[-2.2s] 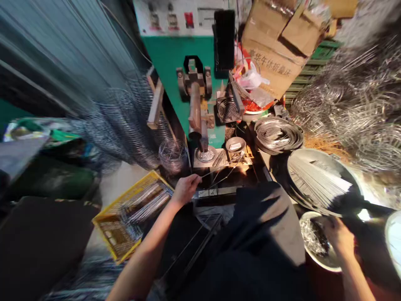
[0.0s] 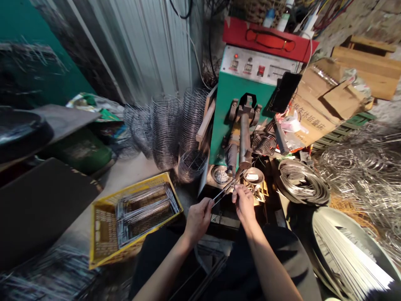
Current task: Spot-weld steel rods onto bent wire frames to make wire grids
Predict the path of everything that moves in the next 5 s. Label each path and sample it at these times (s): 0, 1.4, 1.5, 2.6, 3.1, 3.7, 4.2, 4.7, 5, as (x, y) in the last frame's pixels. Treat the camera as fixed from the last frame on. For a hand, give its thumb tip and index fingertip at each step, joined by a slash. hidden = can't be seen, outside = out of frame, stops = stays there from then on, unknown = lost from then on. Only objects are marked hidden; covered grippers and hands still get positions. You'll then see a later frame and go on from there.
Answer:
bent rectangular wire frame: hidden hidden hidden hidden (184, 289) (224, 227) (254, 237) (224, 242) (206, 250)
left hand: (213, 202)/(215, 208) (219, 190)/(219, 197) (219, 190)/(219, 197) unknown
right hand: (236, 185)/(236, 191) (242, 181)/(241, 188) (243, 182)/(242, 189) (227, 251)/(229, 254) (252, 227)/(252, 227) (340, 257)/(345, 263) (339, 261)/(349, 275) (349, 269)/(358, 279) (358, 275)/(356, 269)

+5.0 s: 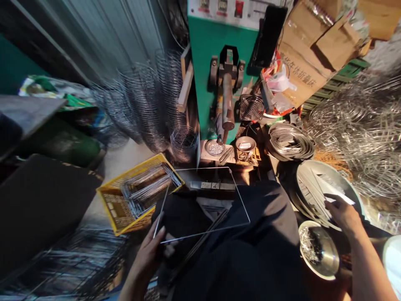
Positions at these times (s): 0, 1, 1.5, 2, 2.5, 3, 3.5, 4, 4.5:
bent rectangular wire frame: (204, 203) (229, 196) (230, 192) (231, 193) (234, 195) (233, 192) (223, 150) (214, 124) (215, 121)
straight steel rod: (326, 205) (240, 190) (232, 192) (230, 193) (233, 195) (233, 192) (226, 157) (214, 122) (215, 117)
left hand: (170, 230)/(165, 214) (196, 228)/(185, 210) (195, 226)/(185, 209) (194, 230)/(184, 211) (196, 234)/(185, 213) (197, 230)/(186, 210) (196, 179)/(187, 167) (192, 146)/(181, 136) (192, 141)/(182, 132)
right hand: (324, 201)/(324, 198) (246, 217)/(237, 197) (241, 239)/(234, 201) (241, 237)/(230, 202) (245, 240)/(232, 204) (244, 237)/(233, 201) (229, 183)/(229, 160) (227, 145)/(229, 133) (228, 143)/(230, 134)

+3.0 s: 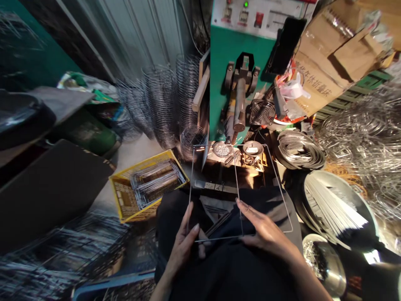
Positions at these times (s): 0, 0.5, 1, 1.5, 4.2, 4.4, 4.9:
bent rectangular wire frame: (238, 192) (231, 150) (225, 125) (226, 122) (241, 172) (239, 168) (232, 167)
straight steel rod: (238, 192) (234, 157) (225, 123) (226, 119) hidden hidden hidden
left hand: (200, 224)/(190, 204) (203, 175)/(195, 164) (202, 143)/(193, 134) (202, 139)/(194, 131) (226, 171)/(223, 175) (227, 169)/(223, 175) (221, 173)/(219, 180)
right hand: (246, 238)/(237, 201) (235, 184)/(237, 161) (236, 146)/(238, 135) (237, 144)/(240, 136) (335, 244)/(332, 247) (314, 203)/(312, 204) (246, 164)/(248, 167)

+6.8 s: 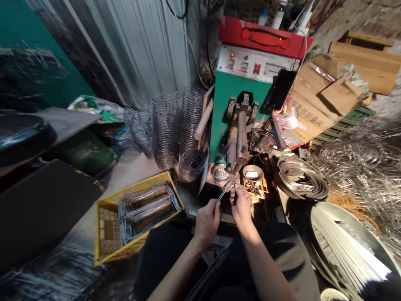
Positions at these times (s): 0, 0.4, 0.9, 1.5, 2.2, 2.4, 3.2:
bent rectangular wire frame: (226, 189) (226, 187) (227, 186) (229, 184) (148, 195) (129, 206) (133, 215)
left hand: (218, 203)/(221, 207) (218, 199)/(222, 203) (220, 196)/(222, 201) (220, 184)/(222, 190) (130, 218)/(134, 218) (101, 219)/(108, 216) unknown
right hand: (235, 185)/(235, 188) (235, 181)/(235, 185) (237, 180)/(236, 186) (242, 177)/(241, 184) (226, 245)/(230, 250) (224, 249)/(227, 254) (225, 248)/(226, 251)

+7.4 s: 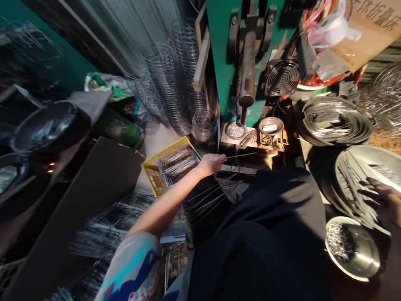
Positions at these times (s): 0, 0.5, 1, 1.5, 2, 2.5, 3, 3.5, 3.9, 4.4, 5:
bent rectangular wire frame: (240, 159) (261, 176) (226, 188) (239, 182) (244, 183) (244, 184) (260, 183) (251, 178) (250, 177) (250, 174) (243, 157)
straight steel rod: hidden (366, 167) (328, 172) (328, 190) (284, 180) (281, 181) (248, 180) (250, 177) (250, 177) (250, 174) (245, 161)
left hand: (225, 160)/(224, 163) (205, 183)/(212, 178) (195, 216)/(187, 199) (204, 215)/(193, 194) (210, 212)/(200, 190) (210, 213)/(200, 190) (222, 210)/(214, 186) (214, 214)/(205, 190) (213, 214)/(204, 190) (213, 212)/(204, 189) (212, 195)/(203, 173)
right hand: (375, 187)/(372, 185) (357, 184)/(362, 174) (321, 195)/(325, 178) (331, 220)/(329, 192) (285, 219)/(282, 192) (283, 217)/(278, 193) (253, 226)/(245, 200) (257, 225)/(247, 198) (257, 224)/(247, 198) (257, 222)/(247, 196) (250, 202)/(243, 182)

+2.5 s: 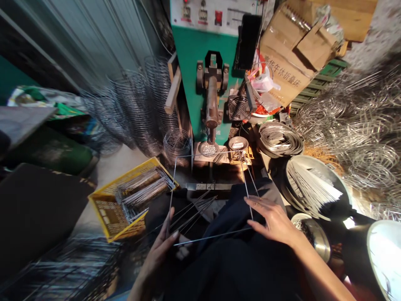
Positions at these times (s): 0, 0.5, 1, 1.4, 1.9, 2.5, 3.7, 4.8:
bent rectangular wire frame: (216, 196) (230, 192) (221, 189) (221, 188) (221, 185) (213, 170) (205, 122) hidden
straight steel rod: (246, 188) (219, 192) (221, 189) (221, 188) (220, 185) (216, 174) (201, 119) hidden
left hand: (183, 232)/(171, 212) (195, 227)/(187, 204) (186, 233)/(177, 210) (186, 233)/(176, 211) (185, 230)/(176, 209) (184, 212)/(175, 192) (182, 146)/(174, 137) unknown
right hand: (251, 221)/(245, 199) (227, 237)/(217, 212) (231, 235)/(219, 209) (231, 234)/(219, 209) (231, 231)/(219, 207) (222, 213)/(215, 194) (222, 136)/(225, 129) (295, 200)/(293, 206)

